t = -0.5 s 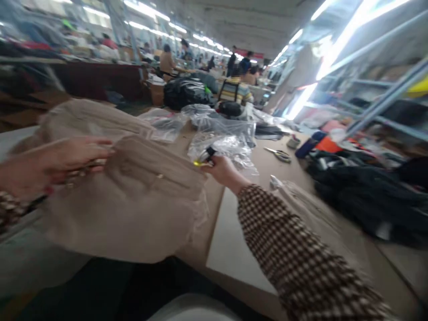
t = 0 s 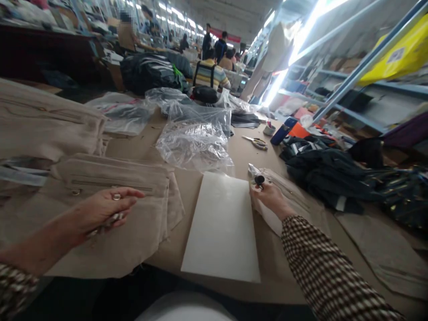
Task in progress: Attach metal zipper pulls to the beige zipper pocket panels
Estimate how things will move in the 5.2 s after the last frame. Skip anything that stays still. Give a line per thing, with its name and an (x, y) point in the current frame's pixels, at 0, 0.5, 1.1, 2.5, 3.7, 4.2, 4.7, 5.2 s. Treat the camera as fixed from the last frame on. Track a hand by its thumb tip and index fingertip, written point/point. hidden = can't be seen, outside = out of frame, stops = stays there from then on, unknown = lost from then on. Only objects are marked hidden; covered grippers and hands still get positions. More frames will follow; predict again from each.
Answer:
small mallet with black handle and yellow tip: (261, 184) (258, 191) (291, 212) (216, 220) (243, 204) (228, 201) stops
bunch of metal zipper pulls: (79, 220) (156, 237) (166, 249) (175, 226) (203, 215) (199, 219) (196, 223) (194, 220)
beige zipper pocket panel: (294, 203) (297, 208) (295, 238) (208, 272) (208, 272) (217, 264) stops
right hand: (253, 189)/(255, 189) (256, 194)/(257, 197) (275, 220)/(279, 224) (190, 202)/(193, 202) (223, 198)/(228, 199) (222, 209)/(226, 213) (224, 209)/(220, 209) (223, 208)/(222, 209)

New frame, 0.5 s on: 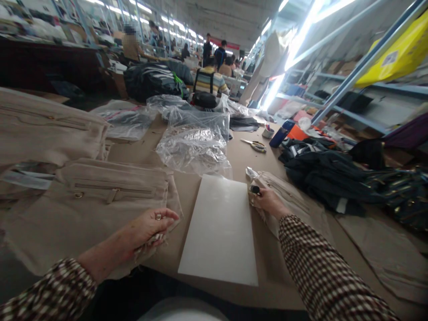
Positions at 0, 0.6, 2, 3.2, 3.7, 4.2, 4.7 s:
small mallet with black handle and yellow tip: (257, 193) (290, 214) (212, 221) (239, 206) (227, 203) stops
bunch of metal zipper pulls: (154, 238) (164, 251) (172, 227) (201, 217) (197, 221) (194, 224) (192, 222)
beige zipper pocket panel: (294, 210) (293, 240) (201, 271) (201, 271) (213, 265) stops
left hand: (179, 220)/(176, 220) (192, 234)/(188, 232) (181, 186)/(194, 202) (223, 206)/(219, 209) (221, 213)/(213, 217) (216, 217)/(208, 219) (217, 213)/(209, 215)
right hand: (255, 196)/(256, 199) (274, 222)/(278, 226) (186, 204)/(190, 203) (219, 200)/(225, 201) (220, 212)/(224, 215) (223, 211)/(218, 212) (221, 210)/(220, 211)

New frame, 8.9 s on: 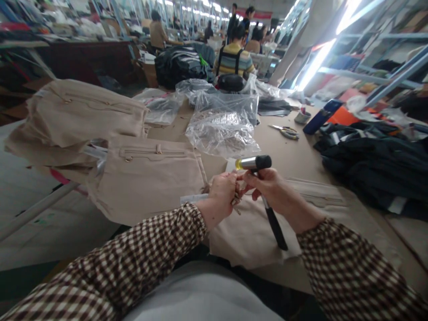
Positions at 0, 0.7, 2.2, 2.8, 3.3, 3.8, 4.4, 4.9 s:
small mallet with black handle and yellow tip: (263, 194) (267, 183) (261, 181) (288, 179) (234, 151) (299, 191) (350, 210) (274, 168)
bunch of metal zipper pulls: (236, 195) (233, 191) (228, 193) hidden hidden (139, 204) (191, 221) (190, 202)
beige zipper pocket panel: (251, 230) (257, 222) (254, 223) (256, 220) (173, 181) (147, 179) stops
beige zipper pocket panel: (338, 214) (338, 214) (338, 214) (338, 214) (338, 214) (340, 225) (336, 224) (289, 231)
left hand: (238, 173)/(239, 178) (256, 180)/(251, 184) (247, 181)/(240, 186) unknown
right hand: (241, 176)/(245, 182) (253, 183)/(254, 183) (263, 183)/(261, 185) (276, 183)/(278, 185) (224, 155)/(224, 157) (289, 197)/(294, 200) (332, 189)/(327, 195) (248, 169)/(253, 177)

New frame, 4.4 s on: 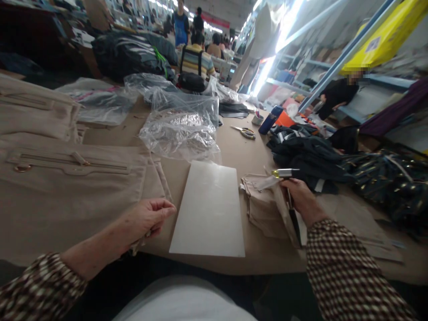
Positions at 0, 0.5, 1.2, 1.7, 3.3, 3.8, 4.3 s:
small mallet with black handle and yellow tip: (290, 196) (225, 169) (210, 199) (235, 200) (239, 186) (250, 191) (224, 182)
bunch of metal zipper pulls: (142, 240) (139, 218) (190, 206) (197, 199) hidden (158, 217) (78, 179)
beige zipper pocket panel: (281, 210) (235, 231) (204, 244) (204, 244) (218, 240) (213, 231) (122, 198)
left hand: (178, 210)/(171, 213) (164, 182)/(163, 190) (189, 174)/(198, 182) (213, 185)/(209, 189) (200, 194)/(196, 197) (177, 195)/(173, 200) (102, 133)/(99, 143)
right hand: (277, 181)/(275, 186) (201, 173)/(209, 180) (182, 194)/(192, 190) (216, 182)/(222, 184) (236, 194)/(236, 194) (243, 199)/(243, 199) (221, 188)/(221, 189)

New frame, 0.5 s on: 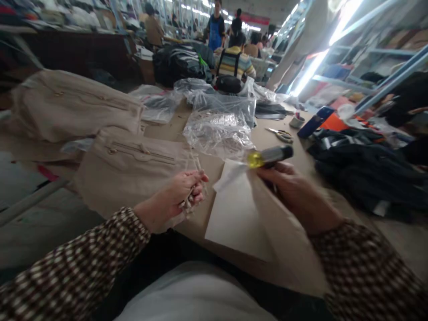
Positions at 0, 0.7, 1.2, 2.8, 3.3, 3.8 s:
small mallet with black handle and yellow tip: (273, 169) (252, 197) (273, 203) (275, 191) (287, 198) (261, 183)
bunch of metal zipper pulls: (189, 202) (228, 201) (234, 195) hidden (197, 205) (150, 163)
beige zipper pocket panel: (288, 232) (244, 237) (244, 237) (254, 239) (247, 229) (177, 183)
left hand: (210, 174)/(207, 182) (228, 170)/(238, 179) (251, 185)/(247, 188) (235, 191)/(232, 194) (214, 189)/(210, 192) (169, 129)/(163, 136)
right hand: (248, 170)/(252, 178) (226, 188)/(234, 186) (254, 182)/(259, 185) (271, 198)/(271, 198) (279, 205)/(278, 205) (257, 189)/(256, 190)

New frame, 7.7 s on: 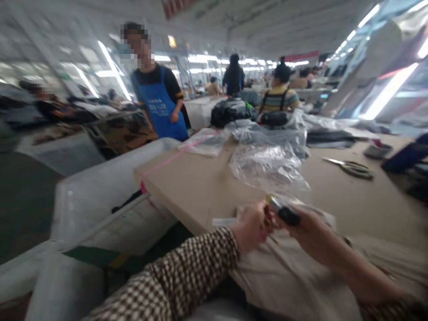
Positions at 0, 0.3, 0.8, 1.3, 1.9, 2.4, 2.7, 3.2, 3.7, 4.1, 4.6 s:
small mallet with black handle and yellow tip: (284, 214) (305, 221) (304, 222) (286, 211) (302, 205) (427, 258) (373, 267) outside (274, 218) (316, 227) (332, 243)
bunch of metal zipper pulls: (258, 227) (264, 231) (264, 221) hidden hidden (226, 223) (224, 218) (222, 209) (252, 231) (267, 229) (279, 230)
beige zipper pocket panel: (288, 272) (288, 272) (289, 272) (283, 268) (288, 266) (283, 257) (260, 243) (212, 213) stops
beige zipper pocket panel: (388, 263) (388, 263) (388, 263) (388, 263) (388, 263) (388, 263) outside outside (298, 283) stops
right hand: (278, 225)/(280, 228) (286, 221)/(292, 223) (287, 219)/(290, 220) (287, 216)/(286, 219) (300, 210)/(297, 212) (394, 262)/(402, 270) (370, 274)/(372, 279) (395, 250)/(401, 266) (257, 223)/(258, 219) (285, 211)/(291, 220) (297, 217)/(306, 223)

